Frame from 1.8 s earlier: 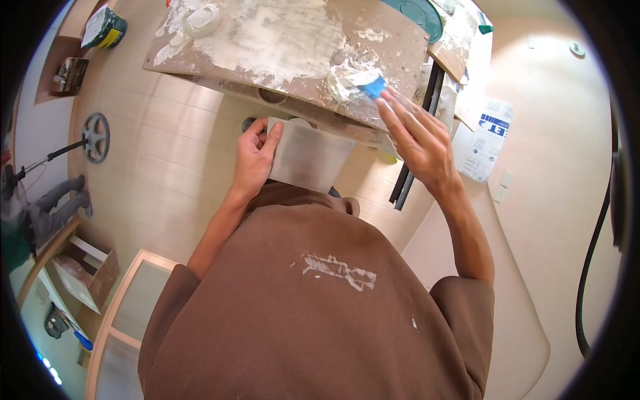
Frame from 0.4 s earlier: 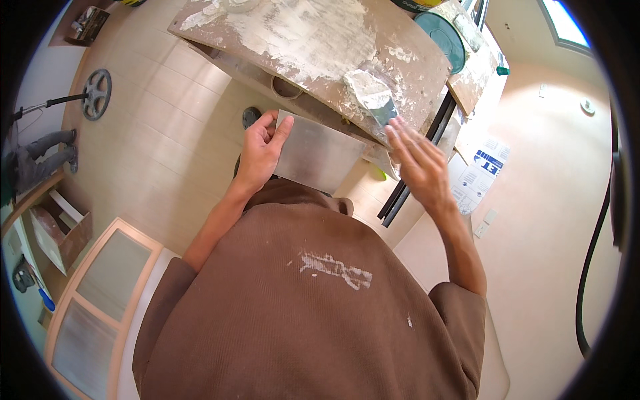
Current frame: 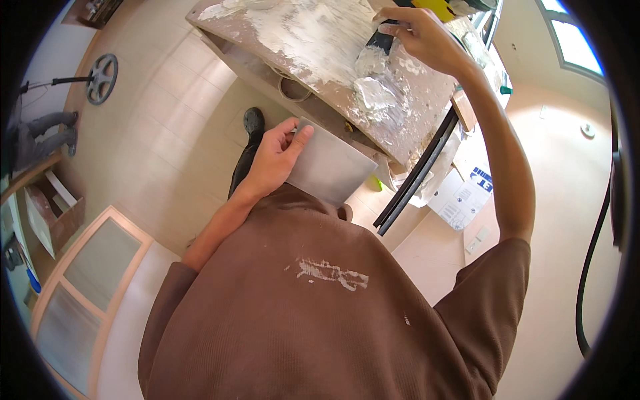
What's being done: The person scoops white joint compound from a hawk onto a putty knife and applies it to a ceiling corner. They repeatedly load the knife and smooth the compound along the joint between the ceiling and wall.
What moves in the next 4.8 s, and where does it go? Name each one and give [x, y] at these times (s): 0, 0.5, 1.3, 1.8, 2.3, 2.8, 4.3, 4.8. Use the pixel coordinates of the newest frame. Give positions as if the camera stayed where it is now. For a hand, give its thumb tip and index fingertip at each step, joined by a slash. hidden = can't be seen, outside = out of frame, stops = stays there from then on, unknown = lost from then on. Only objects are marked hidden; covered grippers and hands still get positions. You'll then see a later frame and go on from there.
wide metal plastering blade (hawk): [328, 163] [335, 158] [368, 124] [383, 169] [365, 156] [380, 163] [374, 150] [396, 150]
blue steel putty knife: [381, 41] [375, 82] [475, 80] [442, 196] [462, 221] [439, 182] [442, 136] [454, 134]
lump of white joint compound: [375, 92] [378, 105] [442, 83] [406, 160] [392, 148] [396, 168] [403, 162] [421, 133]
left hand: [307, 129]/[307, 137] [320, 157]/[325, 141] [362, 102]/[360, 90] [392, 95]/[405, 114] [367, 87]/[381, 94] [368, 82]/[389, 103] [377, 81]/[385, 107] [386, 96]/[393, 108]
right hand: [391, 29]/[382, 21] [379, 62]/[363, 63] [492, 73]/[482, 56] [448, 221]/[459, 225] [478, 240]/[483, 240] [466, 184]/[457, 166] [454, 137]/[457, 111] [471, 150]/[475, 137]

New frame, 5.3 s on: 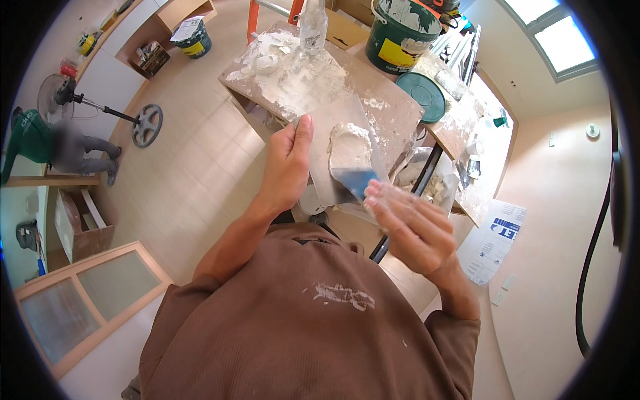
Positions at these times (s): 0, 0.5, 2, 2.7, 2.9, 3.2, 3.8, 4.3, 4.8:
wide metal plastering blade (hawk): [340, 150] [328, 169] [195, 116] [173, 103] [179, 104] [178, 101] [161, 104] [212, 90] [244, 104]
blue steel putty knife: [361, 183] [346, 185] [176, 133] [154, 104] [150, 116] [153, 110] [191, 67] [269, 112] [270, 103]
lump of white joint compound: [350, 149] [338, 165] [186, 115] [160, 105] [165, 102] [166, 98] [161, 103] [224, 98] [247, 91]
left hand: [307, 120]/[324, 129] [296, 136]/[321, 146] [173, 101]/[193, 113] [156, 94]/[170, 109] [159, 93]/[180, 101] [158, 91]/[177, 101] [152, 80]/[167, 94] [187, 81]/[208, 92] [215, 103]/[236, 107]
right hand: [380, 217]/[377, 199] [363, 221]/[358, 206] [182, 156]/[173, 144] [154, 129]/[149, 116] [150, 136]/[145, 125] [152, 137]/[145, 123] [193, 52]/[205, 43] [276, 107]/[279, 120] [283, 103]/[280, 104]

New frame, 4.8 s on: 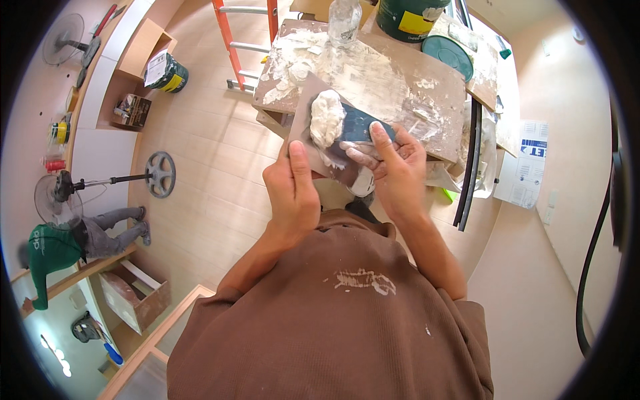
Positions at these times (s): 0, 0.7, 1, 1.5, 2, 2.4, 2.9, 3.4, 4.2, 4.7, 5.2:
wide metal plastering blade (hawk): [328, 134] [348, 182] [355, 182] [358, 210] [377, 221] [384, 230] [394, 227] [375, 180] [387, 169] [368, 162] [359, 156]
blue steel putty knife: [360, 126] [397, 198] [432, 205] [422, 129] [417, 149] [411, 173] [395, 188] [421, 150] [426, 141] [395, 177] [387, 187]
lump of white joint compound: [326, 118] [361, 187] [379, 184] [384, 225] [397, 241] [402, 253] [408, 256] [407, 194] [394, 143] [372, 152] [364, 150]
left hand: [296, 145]/[313, 139] [300, 124]/[329, 128] [308, 125]/[335, 130] [319, 146]/[352, 162] [346, 146]/[373, 169] [378, 142]/[398, 172] [396, 153]/[412, 157] [371, 106]/[383, 133] [344, 134]/[371, 149] [329, 139]/[351, 142] [317, 132]/[341, 146]
right hand: [380, 124]/[370, 124] [432, 217]/[427, 213] [460, 216]/[458, 220] [452, 104]/[447, 71] [439, 127]/[436, 99] [428, 144]/[416, 115] [400, 159]/[378, 134] [422, 133]/[416, 118] [446, 144]/[451, 118] [425, 207]/[420, 195] [413, 218]/[407, 206]

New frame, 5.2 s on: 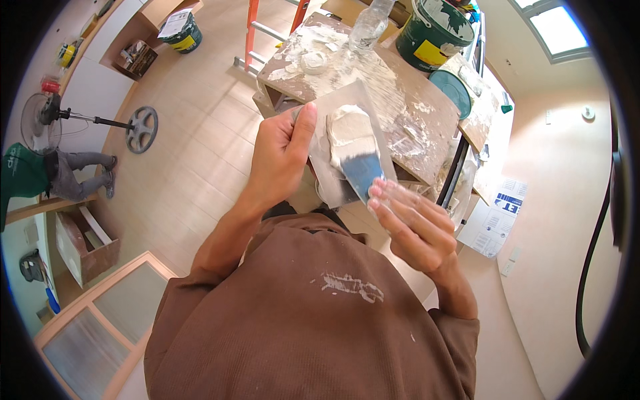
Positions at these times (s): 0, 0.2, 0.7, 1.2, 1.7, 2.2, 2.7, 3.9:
wide metal plastering blade (hawk): [344, 143] [343, 145] [344, 148] [343, 150] [346, 151] [348, 151] [351, 148] [328, 142]
blue steel putty knife: [365, 175] [373, 160] [366, 186] [362, 170] [369, 161] [381, 164] [373, 171] [352, 138]
lump of white joint compound: [351, 136] [350, 139] [351, 145] [350, 146] [353, 151] [354, 155] [358, 149] [335, 149]
left hand: [312, 109]/[329, 131] [313, 111]/[329, 132] [313, 114]/[328, 130] [312, 120]/[325, 140] [318, 120]/[328, 141] [320, 125]/[330, 146] [319, 118]/[322, 145] [293, 116]/[308, 142]
right hand: [382, 212]/[380, 197] [395, 197]/[396, 182] [385, 216]/[385, 200] [382, 211]/[382, 198] [386, 207]/[388, 190] [402, 202]/[402, 189] [394, 200]/[397, 182] [374, 189]/[373, 169]

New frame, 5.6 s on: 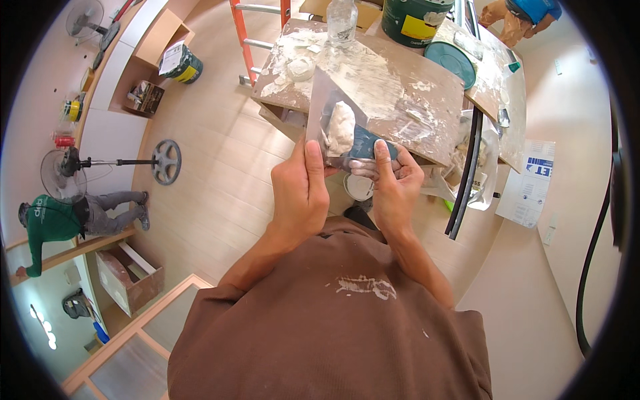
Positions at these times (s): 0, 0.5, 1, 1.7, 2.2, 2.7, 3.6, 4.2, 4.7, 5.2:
wide metal plastering blade (hawk): [333, 122] [333, 171] [329, 170] [333, 202] [326, 193] [330, 153] [325, 178] [328, 200] [339, 152] [353, 168]
blue steel putty knife: [367, 144] [388, 135] [394, 179] [364, 131] [378, 152] [369, 154] [386, 202] [392, 130] [382, 145] [360, 153]
lump of white joint compound: [340, 128] [346, 142] [339, 163] [353, 221] [349, 205] [339, 158] [334, 168] [350, 193] [345, 146] [337, 148]
left hand: [313, 141]/[330, 136] [285, 124]/[318, 128] [293, 121]/[315, 120] [295, 119]/[319, 147] [316, 115]/[335, 138] [290, 117]/[307, 140] [286, 121]/[313, 135] [297, 126]/[327, 145] [293, 124]/[319, 139] [298, 126]/[333, 140]
right hand: [380, 144]/[372, 145] [441, 146]/[423, 134] [436, 186]/[428, 194] [387, 99]/[374, 77] [393, 122]/[387, 107] [384, 147]/[379, 143] [429, 219]/[421, 216] [413, 105]/[404, 90] [400, 138]/[399, 133] [406, 183]/[395, 169]

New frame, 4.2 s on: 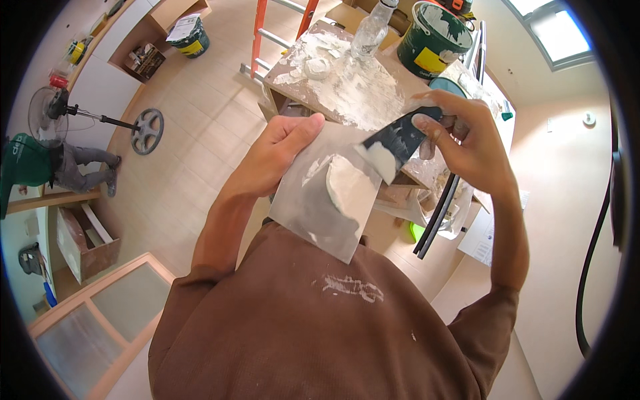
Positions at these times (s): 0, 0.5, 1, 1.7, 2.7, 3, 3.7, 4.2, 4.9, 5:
wide metal plastering blade (hawk): [328, 190] [343, 149] [356, 166] [338, 157] [274, 147] [253, 144] [239, 153] [237, 167] [284, 244] [290, 239]
blue steel putty knife: [400, 139] [383, 153] [371, 151] [349, 169] [280, 143] [254, 136] [229, 168] [232, 161] [351, 198] [354, 208]
lump of white joint compound: [350, 187] [350, 146] [349, 143] [335, 148] [262, 142] [241, 141] [226, 149] [224, 170] [292, 247] [305, 237]
left hand: [317, 114]/[337, 140] [309, 112]/[326, 134] [315, 115]/[342, 136] [302, 112]/[315, 142] [249, 104]/[269, 127] [231, 103]/[249, 129] [212, 116]/[227, 144] [208, 131]/[220, 162] [241, 191]/[276, 213] [243, 193]/[273, 213]
right hand: [425, 122]/[419, 107] [401, 150]/[400, 146] [406, 187]/[401, 171] [382, 217]/[378, 200] [296, 188]/[289, 168] [269, 187]/[261, 166] [252, 206]/[237, 183] [260, 212]/[247, 189] [375, 188]/[372, 172] [375, 198]/[376, 188]

